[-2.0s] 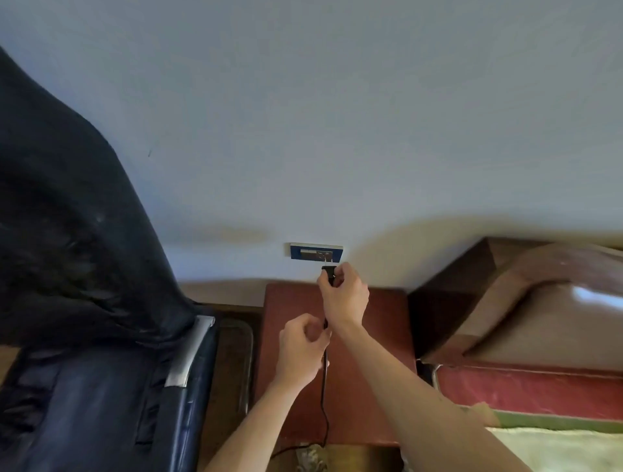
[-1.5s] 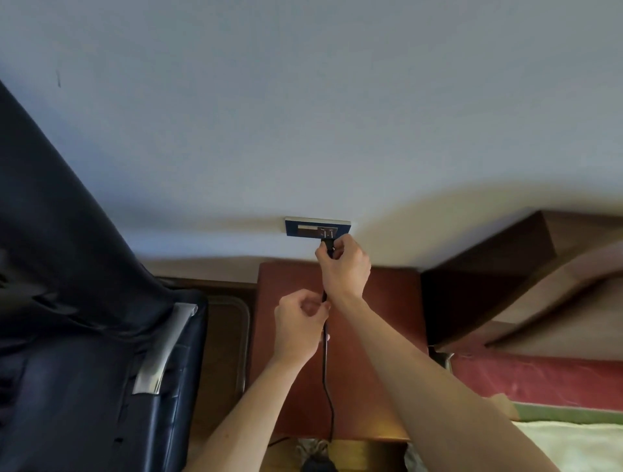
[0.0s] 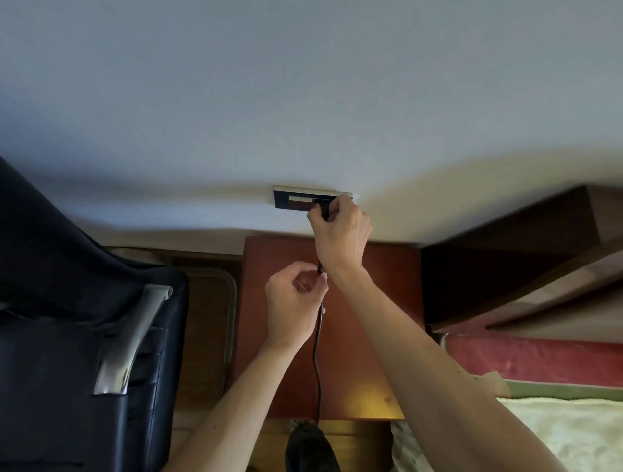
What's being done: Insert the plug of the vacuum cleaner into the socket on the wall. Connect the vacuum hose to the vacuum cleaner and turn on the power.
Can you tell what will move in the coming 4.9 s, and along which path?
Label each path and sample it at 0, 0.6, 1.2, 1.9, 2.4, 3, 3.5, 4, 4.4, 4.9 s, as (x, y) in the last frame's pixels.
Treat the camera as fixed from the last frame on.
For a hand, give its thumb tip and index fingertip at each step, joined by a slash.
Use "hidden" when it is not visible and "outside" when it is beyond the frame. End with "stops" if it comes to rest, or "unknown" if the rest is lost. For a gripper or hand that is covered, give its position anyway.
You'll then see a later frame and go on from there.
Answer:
left hand: (324, 273)/(322, 272) (315, 273)/(311, 271) (234, 392)/(212, 332) outside unknown
right hand: (320, 206)/(330, 218) (319, 207)/(331, 218) (302, 381)/(315, 324) outside unknown

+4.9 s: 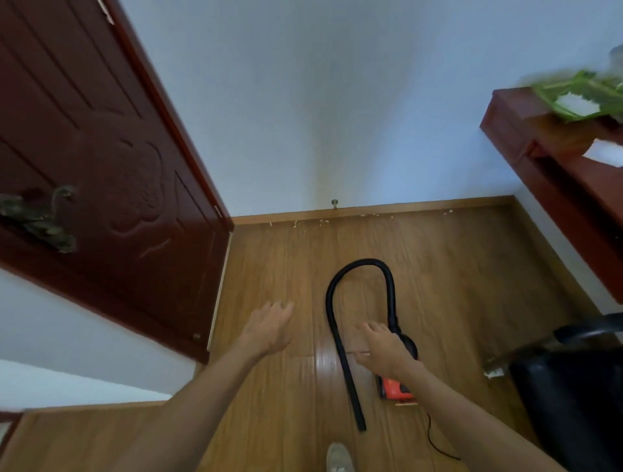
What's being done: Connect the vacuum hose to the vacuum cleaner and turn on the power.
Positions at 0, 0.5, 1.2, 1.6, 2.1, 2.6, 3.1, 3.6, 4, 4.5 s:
black vacuum hose with nozzle tube: (335, 333) (335, 333) (335, 333) (335, 333) (335, 333) (333, 341) (333, 338) (357, 322) (372, 278) (345, 267)
left hand: (289, 331)/(291, 300) (325, 269)/(329, 257) (349, 262)/(362, 259) (344, 294)/(358, 292) (334, 326)/(343, 328) (330, 333)/(338, 331) (331, 325)/(338, 326) (345, 321)/(348, 319) (355, 300)/(350, 299) (343, 294)/(344, 297)
right hand: (356, 351)/(358, 329) (377, 313)/(387, 305) (356, 300)/(371, 310) (349, 328)/(353, 337) (344, 353)/(338, 355) (344, 359)/(337, 366) (347, 353)/(341, 366) (371, 320)/(375, 331) (367, 274)/(384, 271) (344, 268)/(351, 261)

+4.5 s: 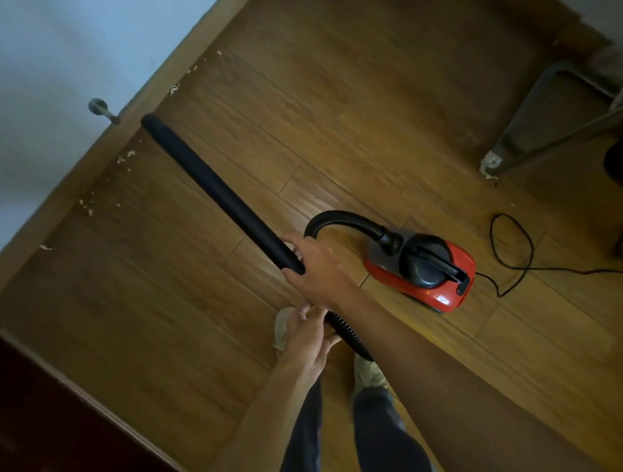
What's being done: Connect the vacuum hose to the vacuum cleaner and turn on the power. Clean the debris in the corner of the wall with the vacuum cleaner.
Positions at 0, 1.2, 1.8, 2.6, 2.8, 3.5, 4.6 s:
black vacuum hose with nozzle tube: (274, 248) (342, 267) (348, 268) (345, 265) (341, 263) (275, 250) (134, 241)
left hand: (326, 302)/(325, 297) (394, 287)/(390, 292) (395, 286)/(393, 293) (394, 285)/(388, 288) (392, 283)/(381, 289) (329, 291)/(326, 293) (184, 255)/(183, 259)
right hand: (283, 264)/(279, 232) (511, 273)/(512, 266) (434, 288)/(463, 281) (476, 287)/(495, 284) (459, 230)/(464, 220) (271, 262)/(277, 244) (136, 251)/(140, 240)

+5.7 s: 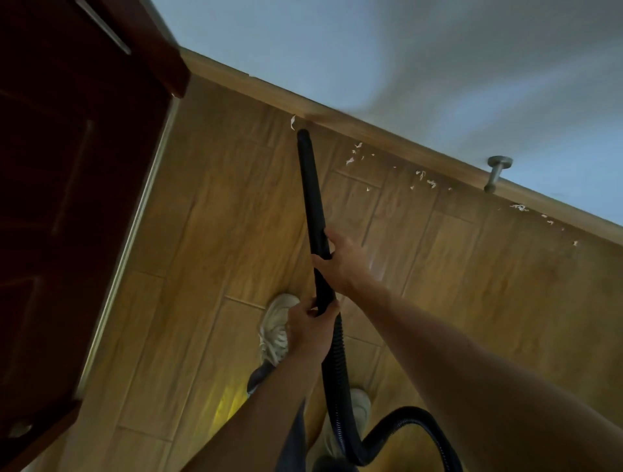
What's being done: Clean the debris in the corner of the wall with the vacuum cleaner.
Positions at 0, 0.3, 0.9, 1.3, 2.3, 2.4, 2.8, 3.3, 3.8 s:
black vacuum hose with nozzle tube: (319, 245) (311, 237) (322, 247) (361, 291) (351, 256) (350, 255) (359, 257) (377, 266) (387, 280)
left hand: (337, 295)/(338, 307) (332, 286)/(332, 301) (337, 305)/(337, 320) (366, 355)/(363, 362) (358, 312)/(359, 318) (356, 311)/(357, 318) (362, 314)/(361, 321) (372, 322)/(370, 323) (376, 337)/(374, 340)
right hand: (313, 253)/(327, 227) (307, 246)/(320, 219) (315, 258)/(326, 233) (351, 301)/(361, 280) (342, 264)/(357, 239) (341, 263)/(356, 239) (350, 264)/(367, 241) (366, 271)/(385, 254) (374, 285)/(394, 271)

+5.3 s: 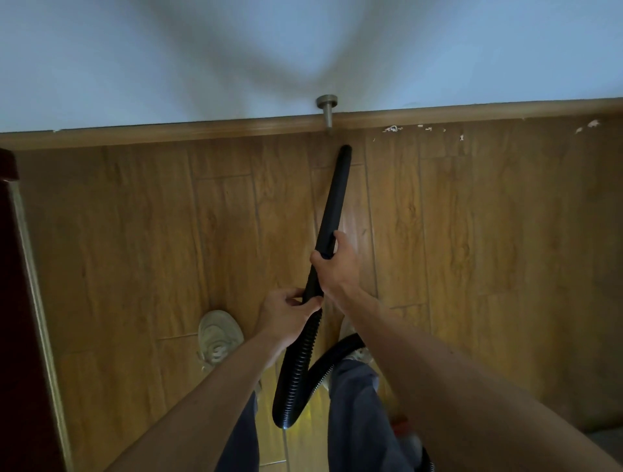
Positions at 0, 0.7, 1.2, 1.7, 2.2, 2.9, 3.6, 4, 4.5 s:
black vacuum hose with nozzle tube: (325, 243) (370, 220) (412, 208) (442, 208) (476, 207) (502, 174) (541, 150) (589, 164) (613, 160)
left hand: (322, 296)/(323, 298) (367, 269)/(366, 273) (410, 253)/(408, 258) (434, 252)/(430, 259) (466, 250)/(463, 257) (484, 218)/(485, 223) (523, 182)/(520, 191) (573, 193)/(574, 199) (605, 186)/(599, 195)
right hand: (314, 249)/(330, 231) (356, 224)/(373, 209) (402, 211)/(411, 200) (425, 212)/(432, 207) (460, 209)/(467, 203) (484, 180)/(490, 180) (522, 152)/(530, 152) (566, 166)/(572, 167) (587, 162)/(597, 162)

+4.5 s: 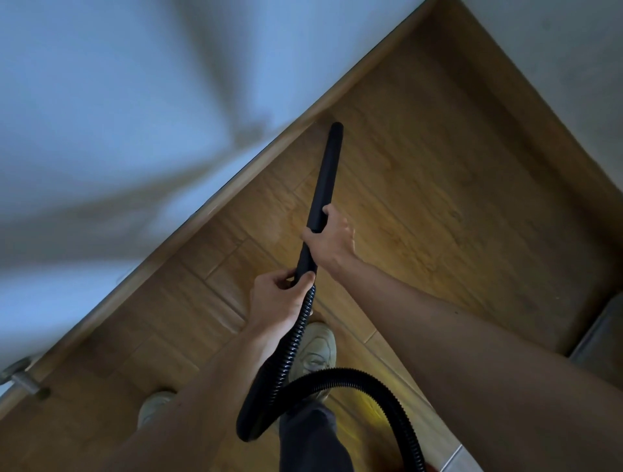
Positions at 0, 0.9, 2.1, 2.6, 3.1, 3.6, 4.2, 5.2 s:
black vacuum hose with nozzle tube: (316, 220) (299, 237) (394, 203) (318, 203) (337, 246) (287, 262) (261, 297) (228, 382)
left hand: (316, 271)/(316, 285) (301, 290)/(299, 304) (384, 246)/(383, 256) (317, 253)/(321, 260) (330, 300)/(328, 314) (277, 322)/(274, 335) (249, 365)/(247, 378) (230, 463)/outside
right hand: (306, 225)/(318, 215) (288, 242)/(297, 231) (381, 207)/(396, 197) (305, 206)/(319, 189) (321, 249)/(335, 238) (275, 265)/(289, 252) (251, 300)/(268, 279) (218, 380)/(236, 350)

